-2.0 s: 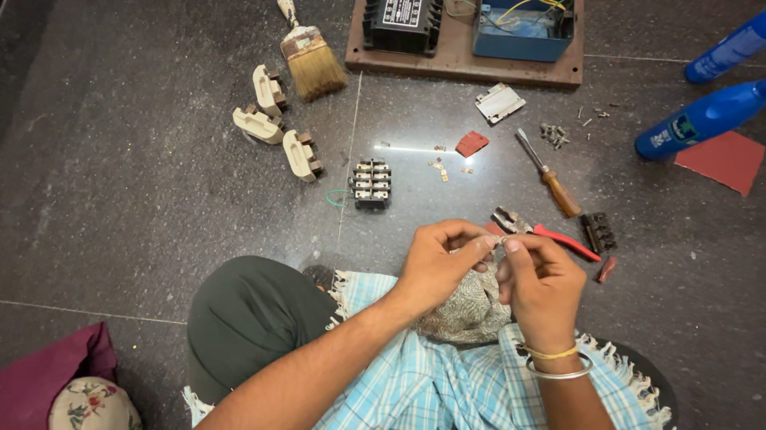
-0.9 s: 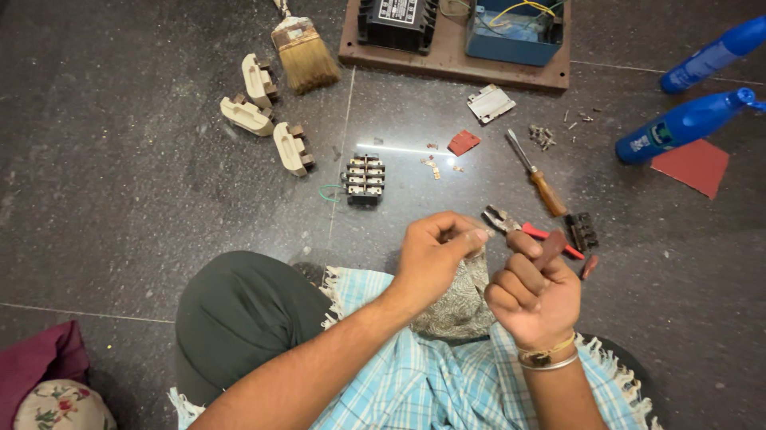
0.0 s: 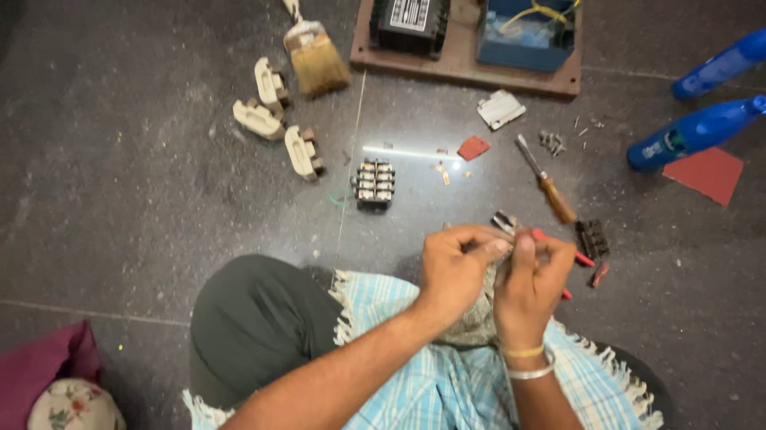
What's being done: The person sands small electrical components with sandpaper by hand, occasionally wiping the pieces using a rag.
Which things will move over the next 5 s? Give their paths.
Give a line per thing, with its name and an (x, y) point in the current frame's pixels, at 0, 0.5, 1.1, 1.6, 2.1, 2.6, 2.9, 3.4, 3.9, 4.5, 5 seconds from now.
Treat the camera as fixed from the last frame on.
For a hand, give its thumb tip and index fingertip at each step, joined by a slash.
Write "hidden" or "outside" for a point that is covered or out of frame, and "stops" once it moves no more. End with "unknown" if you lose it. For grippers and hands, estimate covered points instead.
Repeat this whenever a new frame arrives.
folded red sandpaper strip: (523, 238) (515, 234) (528, 224) (523, 235) (518, 229) (525, 228) (515, 244) (538, 245) (530, 242) (532, 235) (521, 240)
right hand: (524, 233)/(531, 243) (520, 236)/(521, 251) (531, 226)/(531, 241) (529, 240)/(529, 251) (527, 228)/(530, 246) (534, 231)/(536, 251) (525, 234)/(527, 249) (551, 232)/(549, 250) (530, 241)/(530, 254) (536, 241)/(538, 257) (527, 247)/(528, 261)

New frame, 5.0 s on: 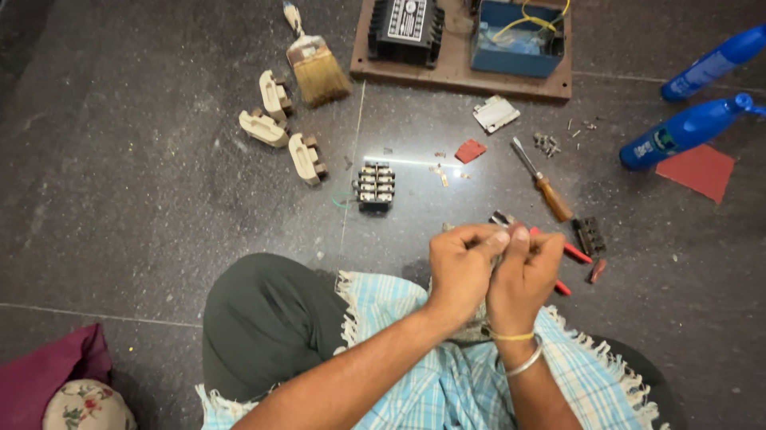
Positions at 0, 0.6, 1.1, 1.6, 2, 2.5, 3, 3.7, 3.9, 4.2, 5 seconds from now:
folded red sandpaper strip: (517, 231) (519, 231) (516, 230) (528, 247) (519, 241) (519, 238) (528, 251) (523, 251) (522, 241) (518, 244) (523, 262)
left hand: (502, 240)/(507, 240) (505, 249)/(507, 247) (500, 242)/(505, 243) (497, 239)/(500, 238) (506, 245)/(511, 257) (505, 244)/(507, 243) (498, 239)/(502, 239) (507, 241)/(511, 243) (507, 241)/(513, 243) stops
right hand: (523, 238)/(525, 251) (526, 224)/(529, 244) (517, 230)/(519, 244) (543, 221)/(537, 236) (523, 241)/(511, 236) (525, 242)/(514, 237) (542, 234)/(508, 229) (537, 241)/(524, 246) (532, 241)/(521, 241) (524, 247)/(521, 244) (542, 244)/(535, 248)

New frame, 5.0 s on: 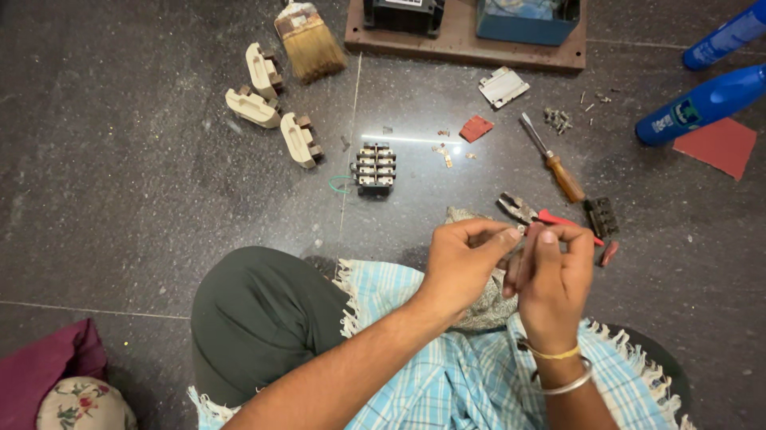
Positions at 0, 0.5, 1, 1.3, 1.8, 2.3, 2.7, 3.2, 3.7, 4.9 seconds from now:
small metal contact piece: (521, 228) (524, 234) (522, 233) (524, 235) (523, 240) (526, 241) (518, 235) (521, 236) (521, 245) (529, 236)
folded red sandpaper strip: (528, 253) (531, 244) (530, 239) (533, 234) (533, 226) (535, 229) (525, 242) (527, 238) (531, 237) (539, 255)
right hand: (549, 235)/(541, 238) (549, 232)/(547, 236) (541, 232)/(549, 236) (545, 227)/(551, 234) (538, 227)/(547, 230) (537, 228)/(545, 232) (527, 234)/(538, 239) (532, 235)/(542, 238) (531, 235)/(543, 238) (549, 250)/(551, 252)

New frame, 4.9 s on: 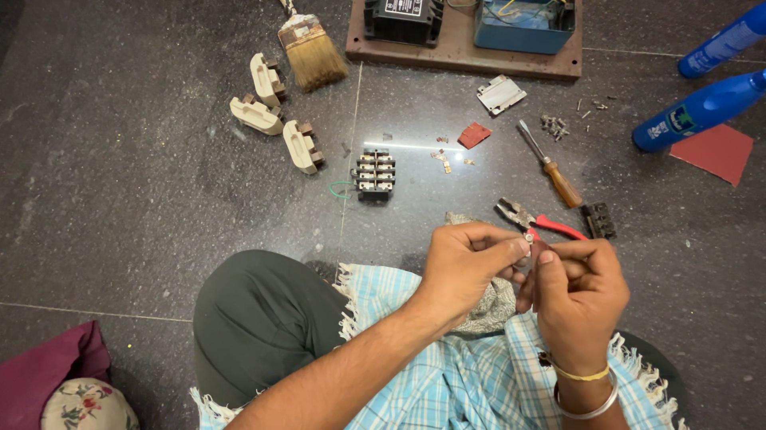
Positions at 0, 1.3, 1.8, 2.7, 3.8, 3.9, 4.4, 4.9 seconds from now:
small metal contact piece: (528, 239) (524, 237) (525, 234) (524, 240) (514, 233) (515, 238) (529, 261) (523, 242)
folded red sandpaper strip: (537, 258) (529, 256) (528, 256) (524, 263) (527, 263) (526, 263) (535, 243) (534, 252)
left hand: (519, 245)/(526, 246) (519, 246)/(527, 243) (519, 245)/(527, 244) (517, 245)/(522, 243) (506, 238)/(506, 236) (511, 245)/(511, 244) (524, 265)/(520, 267) (517, 251)/(516, 257)
right hand: (547, 253)/(550, 254) (539, 251)/(545, 256) (538, 249)/(548, 254) (530, 255)/(542, 260) (539, 251)/(538, 245) (537, 246)/(539, 239) (539, 245)/(542, 237) (544, 245)/(548, 248)

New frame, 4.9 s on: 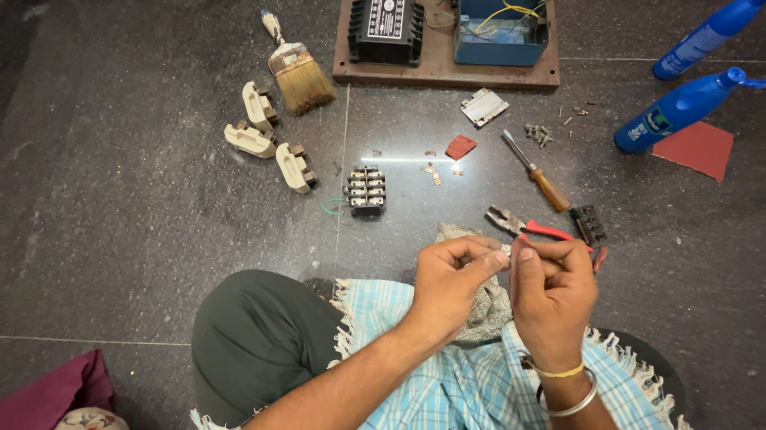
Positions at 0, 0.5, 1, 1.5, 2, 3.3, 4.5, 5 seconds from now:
left hand: (501, 259)/(501, 264) (500, 257)/(501, 263) (498, 255)/(498, 263) (498, 257)/(501, 264) (498, 255)/(499, 263) (507, 263)/(503, 269) (508, 267)/(508, 265) (500, 249)/(505, 246)
right hand: (526, 252)/(530, 254) (521, 246)/(528, 247) (513, 251)/(523, 255) (518, 250)/(528, 253) (537, 249)/(546, 255) (523, 254)/(529, 250) stops

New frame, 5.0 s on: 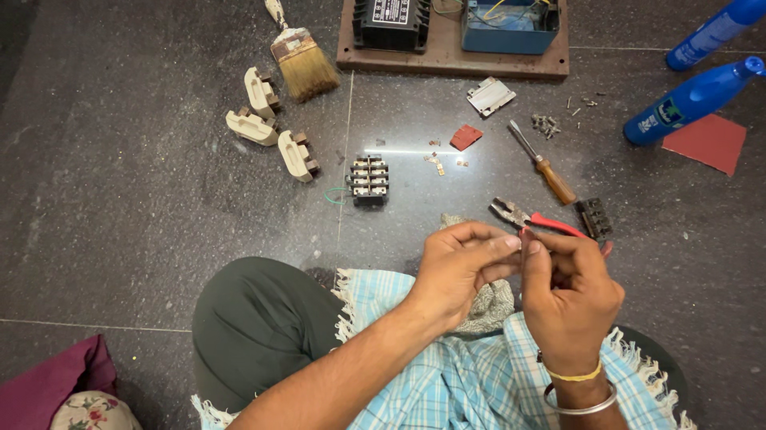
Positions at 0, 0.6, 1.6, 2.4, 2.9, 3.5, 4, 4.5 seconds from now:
small metal contact piece: (519, 240) (514, 247) (510, 237) (513, 232) (517, 245) (516, 247) (499, 254) (500, 253)
folded red sandpaper strip: (524, 248) (518, 250) (508, 255) (542, 262) (527, 251) (537, 254) (522, 267) (516, 285)
left hand: (507, 241)/(512, 237) (503, 251)/(500, 235) (500, 240)/(480, 239) (493, 233)/(472, 230) (506, 252)/(507, 236) (507, 252)/(512, 241) (496, 241)/(499, 225) (498, 239)/(494, 229)
right hand: (535, 241)/(539, 238) (516, 251)/(529, 251) (522, 244)/(535, 248) (563, 242)/(567, 244) (538, 236)/(541, 230) (555, 236)/(566, 215) (534, 246)/(525, 237) (515, 250)/(508, 253)

